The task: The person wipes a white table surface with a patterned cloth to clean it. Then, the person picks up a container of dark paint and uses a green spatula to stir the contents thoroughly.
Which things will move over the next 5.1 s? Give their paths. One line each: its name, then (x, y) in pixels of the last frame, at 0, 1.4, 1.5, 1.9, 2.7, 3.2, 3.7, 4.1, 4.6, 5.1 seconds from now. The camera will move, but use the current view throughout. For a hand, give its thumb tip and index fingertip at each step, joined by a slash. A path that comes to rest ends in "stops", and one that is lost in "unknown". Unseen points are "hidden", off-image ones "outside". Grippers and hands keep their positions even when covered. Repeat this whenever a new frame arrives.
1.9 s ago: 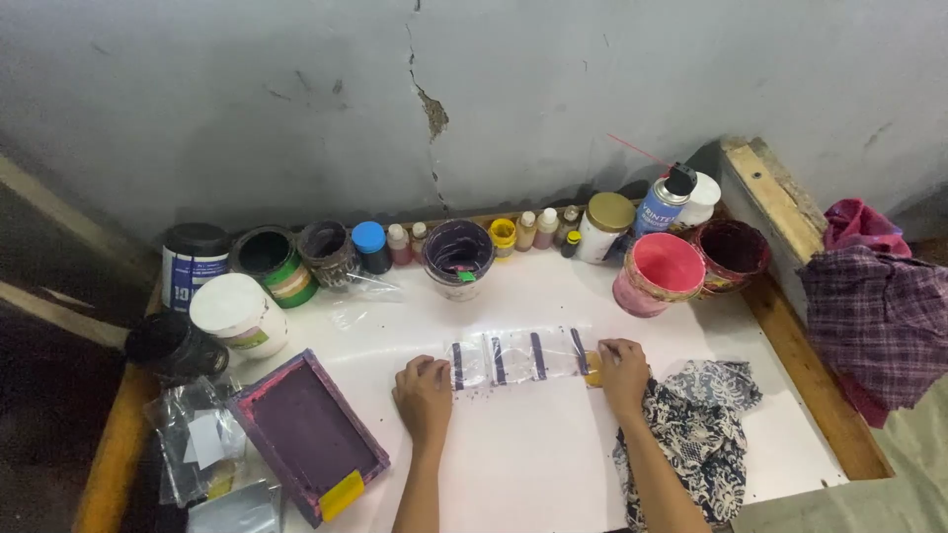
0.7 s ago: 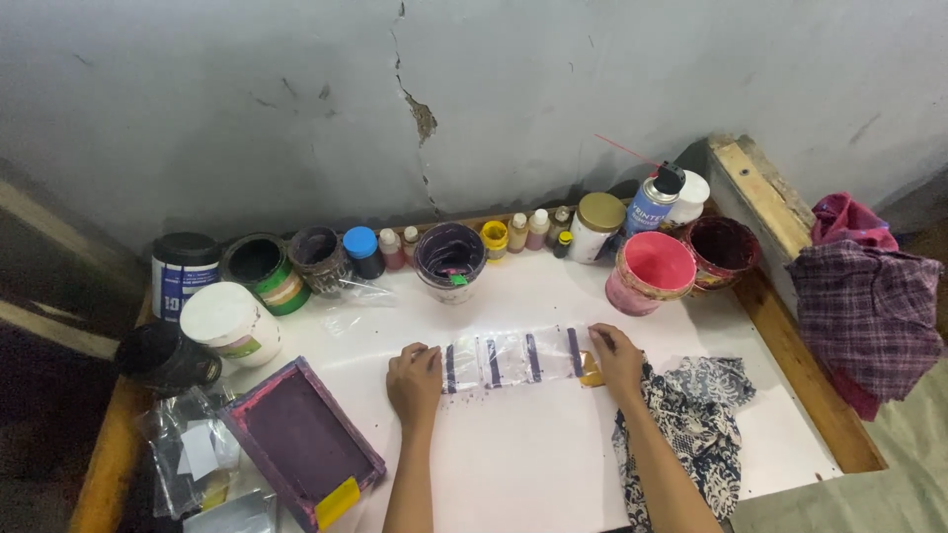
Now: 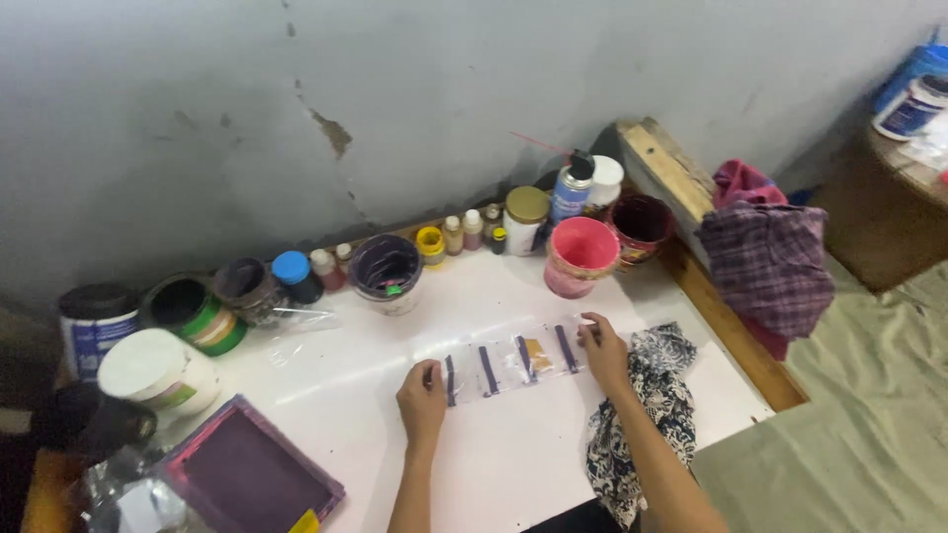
clear plastic sheet with purple stripes: (508, 364) (612, 317) stops
black and white patterned cloth: (643, 417) (643, 417) (643, 417) (669, 418) (487, 440) (478, 431) (433, 450) (468, 453) stops
left hand: (435, 368)/(438, 365) (544, 325)/(541, 317) (545, 327)/(539, 319) (634, 422)/(606, 400) (454, 450)/(447, 478) (428, 429)/(416, 425) (391, 442)/(388, 441) (400, 434)/(392, 441) (430, 422)/(408, 410) (433, 430)/(417, 406)
right hand: (584, 329)/(582, 317) (676, 285)/(675, 272) (677, 286)/(678, 269) (682, 319)/(688, 315) (451, 444)/(454, 417) (443, 399)/(455, 361) (382, 442)/(380, 408) (448, 420)/(441, 411) (435, 428)/(430, 393) (437, 432)/(428, 402)

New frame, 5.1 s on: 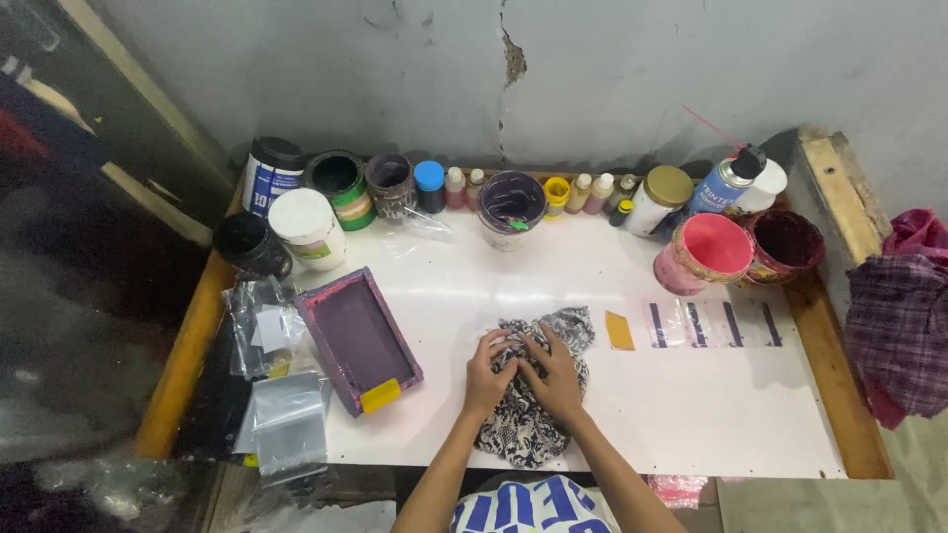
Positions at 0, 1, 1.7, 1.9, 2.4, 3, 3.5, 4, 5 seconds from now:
black and white patterned cloth: (532, 391) (531, 391) (531, 389) (532, 390) (532, 394) (535, 387) (506, 352) (536, 338) (559, 372)
left hand: (518, 355)/(510, 330) (504, 343)/(500, 330) (518, 348)/(504, 344) (521, 352)/(505, 349) (509, 347)/(509, 349) (502, 349)/(508, 358) (490, 350)/(503, 358) (503, 350)/(509, 355) (543, 363)/(526, 329)
right hand: (518, 358)/(518, 331) (521, 355)/(519, 349) (523, 365)/(526, 363) (520, 370)/(528, 366) (515, 382)/(524, 384) (513, 345)/(530, 316) (455, 320)/(448, 291) (531, 288)/(541, 263) (556, 340)/(558, 311)

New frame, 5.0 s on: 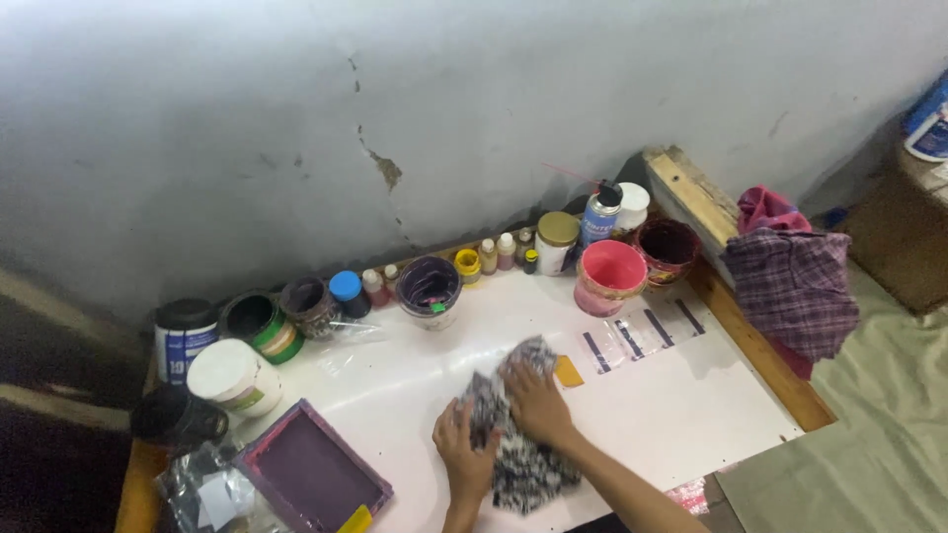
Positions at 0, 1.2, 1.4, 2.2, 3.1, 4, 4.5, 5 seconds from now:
black and white patterned cloth: (518, 429) (528, 450) (506, 468) (515, 455) (476, 417) (473, 402) (475, 381) (464, 387)
left hand: (499, 427)/(473, 400) (451, 436)/(460, 447) (446, 445)/(457, 456) (443, 438)/(445, 435) (458, 463)/(450, 463) (432, 441)/(430, 425) (434, 437)/(424, 425) (434, 434)/(435, 421)
right hand: (506, 399)/(500, 369) (524, 407)/(520, 381) (477, 433)/(458, 406) (492, 411)/(483, 410) (426, 377)/(416, 352) (450, 345)/(453, 320) (442, 326)/(463, 300) (426, 336)/(446, 307)

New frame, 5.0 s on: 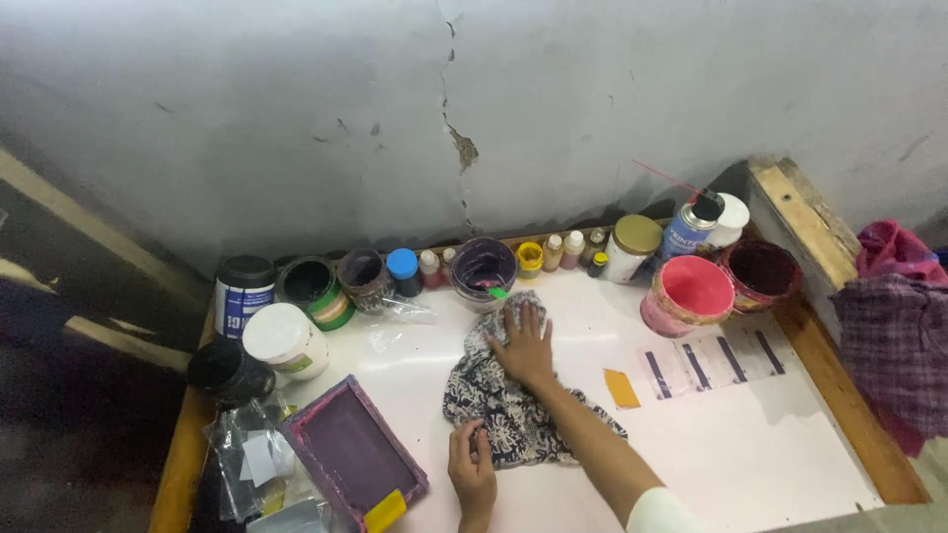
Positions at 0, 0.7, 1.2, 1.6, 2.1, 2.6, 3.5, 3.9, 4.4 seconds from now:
black and white patterned cloth: (517, 392) (558, 409) (563, 467) (548, 509) (552, 506) (503, 435) (497, 424) (553, 399) (567, 406)
left hand: (482, 435)/(483, 422) (487, 437)/(492, 434) (494, 442)/(488, 430) (508, 450)/(510, 445) (506, 495)/(478, 451) (505, 480)/(499, 465) (508, 471)/(503, 480) (509, 470)/(505, 474) (518, 424)/(512, 438)
right hand: (485, 332)/(507, 304) (570, 353)/(602, 332) (576, 425)/(602, 399) (530, 455)/(527, 442) (494, 472)/(481, 436) (426, 394)/(423, 364) (417, 398)/(414, 369) (521, 329)/(517, 306) (527, 332)/(516, 327)

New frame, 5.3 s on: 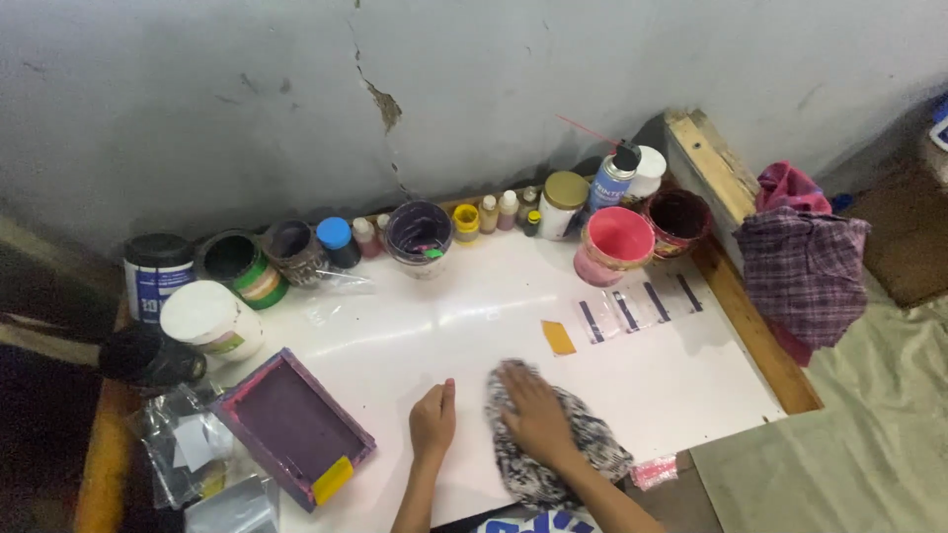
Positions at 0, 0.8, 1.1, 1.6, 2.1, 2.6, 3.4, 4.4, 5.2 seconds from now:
black and white patterned cloth: (552, 437) (521, 466) (564, 461) (507, 460) (497, 436) (445, 373) (480, 359) (506, 341) (544, 372)
left hand: (448, 385)/(443, 412) (424, 392)/(436, 420) (418, 395)/(437, 407) (399, 416)/(419, 396) (411, 420)/(423, 401) (414, 416)/(412, 397) (420, 418)/(414, 402) (426, 414)/(420, 399) (435, 413)/(427, 398)
right hand: (495, 406)/(500, 368) (454, 448)/(456, 409) (523, 443)/(516, 405) (414, 448)/(407, 417) (417, 417)/(414, 383) (368, 338)/(372, 308) (420, 305)/(425, 292) (474, 268)/(491, 249) (489, 304)/(497, 277)

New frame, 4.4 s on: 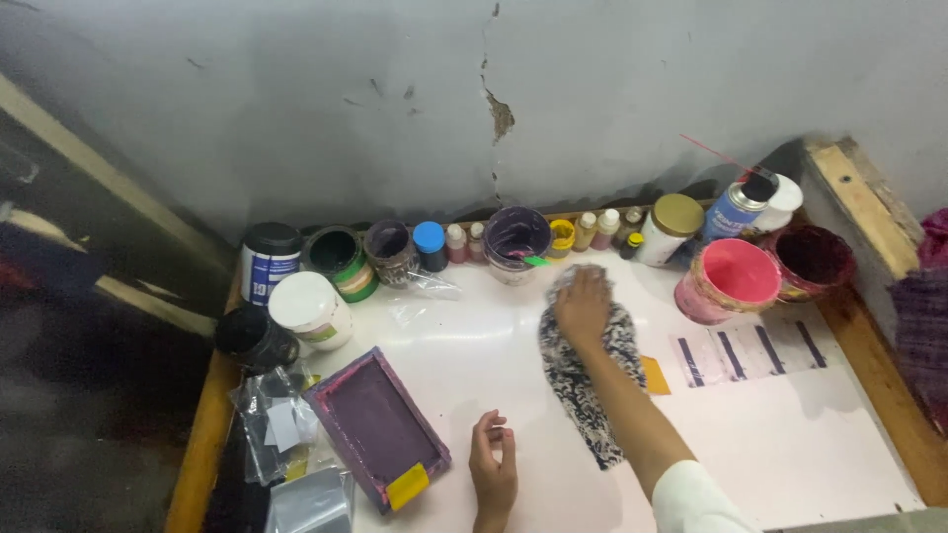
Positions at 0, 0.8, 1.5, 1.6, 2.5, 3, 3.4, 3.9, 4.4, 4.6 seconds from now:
black and white patterned cloth: (590, 366) (631, 408) (641, 498) (671, 506) (699, 518) (636, 506) (584, 516) (580, 468) (584, 485) (585, 438)
left hand: (504, 432)/(498, 414) (513, 432)/(505, 414) (531, 441)/(528, 427) (532, 442)/(530, 429) (535, 449)/(541, 449) (529, 451)/(540, 457) (544, 421)/(547, 388) (531, 415)/(536, 399) (521, 421)/(541, 401) (516, 440)/(554, 414)
right hand: (563, 285)/(583, 267) (578, 326)/(588, 298) (564, 466)/(560, 424) (610, 459)/(606, 421) (662, 472)/(653, 436) (577, 448)/(565, 427) (551, 455)/(549, 410) (534, 378)/(527, 357) (547, 412)/(542, 388) (524, 363)/(532, 337)

